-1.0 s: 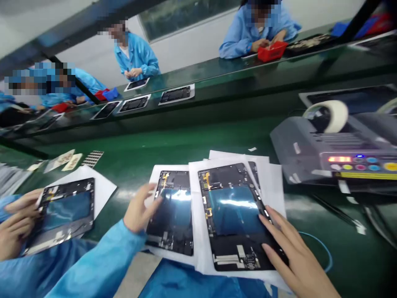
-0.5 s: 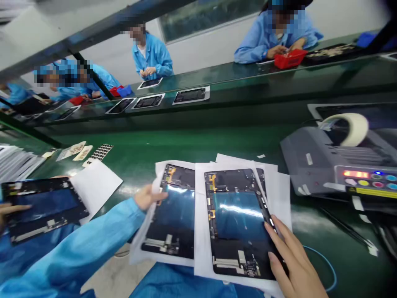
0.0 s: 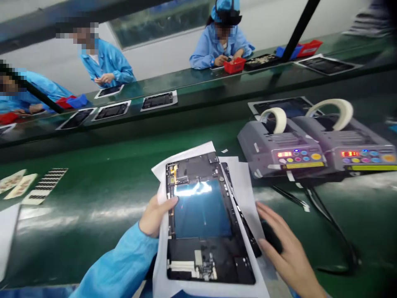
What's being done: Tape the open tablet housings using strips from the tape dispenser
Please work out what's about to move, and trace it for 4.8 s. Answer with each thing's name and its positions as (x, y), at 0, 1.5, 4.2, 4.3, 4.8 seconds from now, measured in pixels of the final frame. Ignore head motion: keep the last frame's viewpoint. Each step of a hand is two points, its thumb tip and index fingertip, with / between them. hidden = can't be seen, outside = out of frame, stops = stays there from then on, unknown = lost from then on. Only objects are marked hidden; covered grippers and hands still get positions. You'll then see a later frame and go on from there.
open black tablet housing on white paper: (202, 217) (216, 212) stops
white tape strip: hidden hidden (214, 213) (204, 206) (201, 204)
left hand: (184, 197)/(183, 192) (183, 195)/(187, 177) (189, 192)/(194, 183) (190, 193)/(193, 184) (193, 206)/(199, 189)
right hand: (260, 235)/(257, 209) (285, 197)/(279, 188) (227, 215)/(217, 202) (207, 201)/(203, 189) (204, 196)/(202, 179)

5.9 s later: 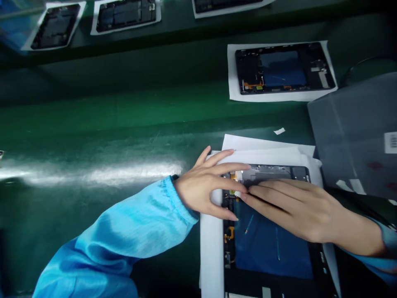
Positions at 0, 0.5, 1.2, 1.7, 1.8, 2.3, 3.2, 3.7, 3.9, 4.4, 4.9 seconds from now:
white tape strip: hidden hidden hidden hidden hidden outside (336, 230) (302, 227) (294, 225) (312, 223) (298, 218)
left hand: (235, 222)/(245, 194) (233, 223)/(244, 194) (233, 223)/(243, 194) (234, 219)/(235, 197) (232, 218)/(235, 196) (216, 197)/(240, 189) (306, 194)/(296, 185) (297, 182)/(292, 186) (287, 184)/(285, 188) (300, 204)/(296, 194) (301, 207)/(294, 193)
right hand: (268, 206)/(244, 198) (273, 201)/(246, 199) (269, 198)/(242, 196) (264, 202)/(245, 196) (261, 202)/(243, 195) outside (345, 227)/(342, 220) (314, 229)/(312, 206) (304, 226)/(302, 197) (325, 226)/(317, 202) (314, 216)/(304, 193)

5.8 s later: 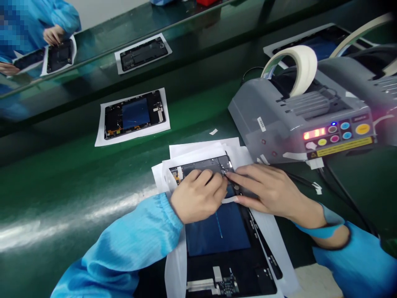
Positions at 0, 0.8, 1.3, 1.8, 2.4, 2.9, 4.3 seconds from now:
white tape strip: (229, 200) (227, 201) (227, 201) (227, 201) (225, 207) (227, 204) (224, 177)
left hand: (224, 191)/(225, 180) (225, 180)/(219, 181) (226, 177)/(223, 176) (224, 179)/(220, 178) (223, 186)/(228, 175) (222, 186)/(225, 178) unknown
right hand: (234, 194)/(229, 175) (233, 196)/(227, 174) (234, 197)/(227, 175) (233, 197)/(228, 177) (232, 201)/(229, 179) (231, 198)/(227, 176) (228, 200)/(226, 179)

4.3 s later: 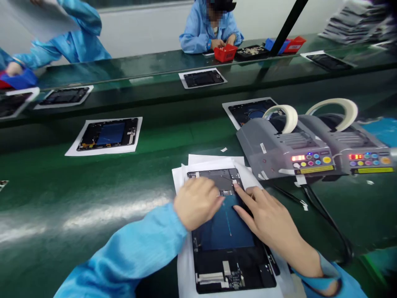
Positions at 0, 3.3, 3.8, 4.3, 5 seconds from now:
white tape strip: hidden hidden (297, 176) (276, 221) (191, 178)
right hand: (238, 202)/(236, 185) (260, 198)/(253, 188) (302, 182)/(301, 177) (289, 226)/(283, 223) (198, 179)/(195, 179)

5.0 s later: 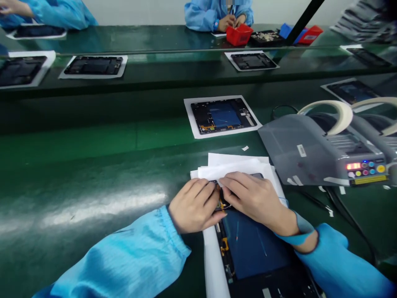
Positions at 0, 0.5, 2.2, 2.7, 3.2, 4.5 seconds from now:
white tape strip: hidden hidden (335, 184) (252, 239) (234, 228) (226, 210)
left hand: (229, 215)/(220, 192) (227, 214)/(219, 193) (213, 200)/(222, 191) (224, 226)/(221, 209) (225, 239)/(225, 209) (228, 231)/(230, 206)
right hand: (228, 185)/(221, 183) (227, 188)/(221, 187) (334, 193)/(341, 185) (264, 236)/(254, 220) (236, 221)/(229, 196) (248, 206)/(229, 212)

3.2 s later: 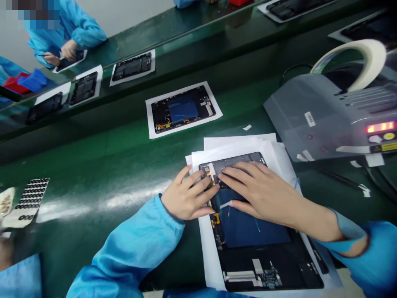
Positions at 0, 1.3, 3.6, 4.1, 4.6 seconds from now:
white tape strip: (225, 204) (218, 189) hidden hidden hidden
white tape strip: hidden hidden hidden (364, 152) (316, 174)
right hand: (229, 199)/(221, 177) (235, 184)/(217, 190) (304, 176)/(278, 169) (395, 170)/(393, 156) unknown

